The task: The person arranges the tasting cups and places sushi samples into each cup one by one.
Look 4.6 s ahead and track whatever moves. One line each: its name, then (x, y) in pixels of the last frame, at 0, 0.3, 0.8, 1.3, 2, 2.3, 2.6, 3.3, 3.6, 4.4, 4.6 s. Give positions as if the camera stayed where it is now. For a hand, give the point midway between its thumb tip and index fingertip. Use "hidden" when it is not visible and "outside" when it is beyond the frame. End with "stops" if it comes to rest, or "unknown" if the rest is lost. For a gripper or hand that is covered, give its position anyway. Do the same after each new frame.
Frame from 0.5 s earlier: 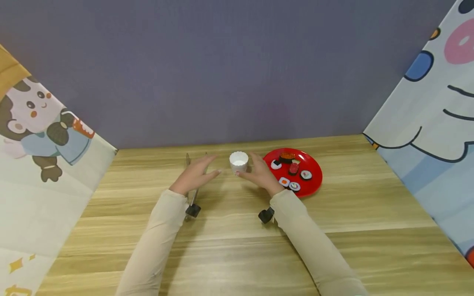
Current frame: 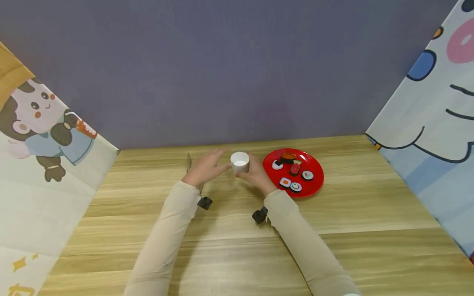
white scalloped paper cup: (240, 162) (240, 162) (243, 160) (245, 160) (246, 157) (244, 153) (241, 147) (228, 146) (226, 152) (228, 165) (228, 166)
left hand: (232, 156) (239, 158) (242, 165) (244, 168) (245, 162) (243, 157) (240, 151) (228, 148) (228, 155) (229, 166) (229, 167)

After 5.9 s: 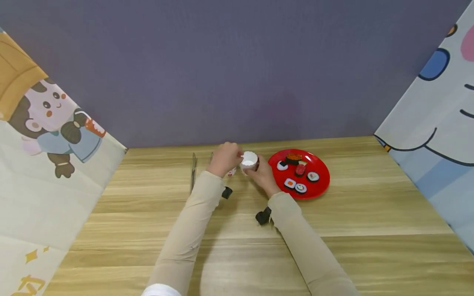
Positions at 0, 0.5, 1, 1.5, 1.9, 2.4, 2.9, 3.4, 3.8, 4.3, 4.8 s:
white scalloped paper cup: (250, 161) (250, 161) (252, 161) (253, 161) (253, 159) (253, 150) (248, 146) (242, 149) (239, 158) (235, 169) (232, 177)
left hand: (244, 157) (252, 165) (250, 164) (249, 163) (251, 162) (252, 153) (248, 148) (242, 151) (237, 159) (234, 169) (236, 174)

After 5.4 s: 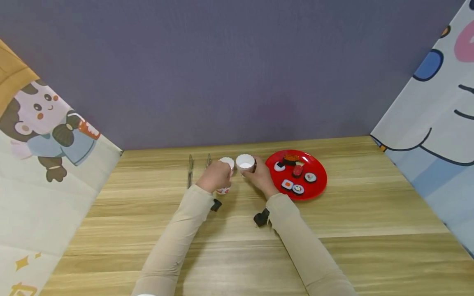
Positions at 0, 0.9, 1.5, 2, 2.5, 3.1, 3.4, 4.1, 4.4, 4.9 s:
white scalloped paper cup: (245, 164) (245, 164) (245, 164) (250, 163) (250, 163) (249, 161) (248, 157) (245, 160) (244, 166) (243, 181)
left hand: (227, 184) (236, 170) (248, 166) (251, 165) (250, 165) (248, 163) (247, 162) (243, 167) (242, 173) (240, 185)

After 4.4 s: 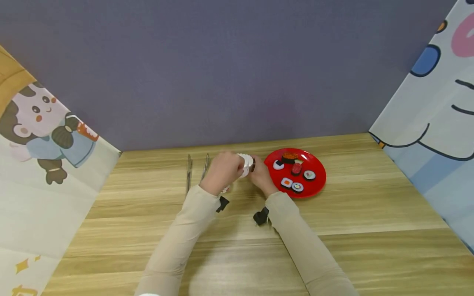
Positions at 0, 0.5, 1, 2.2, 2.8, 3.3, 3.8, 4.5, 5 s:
white scalloped paper cup: (243, 165) (242, 180) (242, 185) stops
left hand: (241, 172) (239, 185) (240, 193) (247, 192) (245, 170) (247, 170) (246, 171) (245, 168) (240, 160)

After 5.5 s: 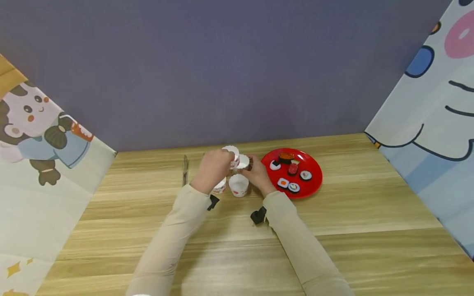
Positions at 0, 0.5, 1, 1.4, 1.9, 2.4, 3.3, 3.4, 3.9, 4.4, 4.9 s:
white scalloped paper cup: (232, 157) (221, 172) (220, 189) (219, 199) (218, 202) stops
left hand: (229, 165) (218, 176) (216, 192) (216, 201) (216, 208) (215, 204) (234, 169) (236, 167) (236, 164) (236, 167) (240, 170)

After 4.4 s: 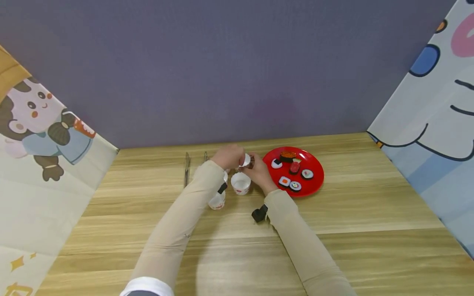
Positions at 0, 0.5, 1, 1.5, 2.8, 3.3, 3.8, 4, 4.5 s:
white scalloped paper cup: (245, 161) (246, 161) (246, 161) (245, 160) (242, 150) (241, 160) (242, 180) (242, 188) (245, 201)
left hand: (238, 165) (242, 168) (241, 165) (243, 168) (238, 153) (236, 166) (236, 189) (236, 196) (238, 207)

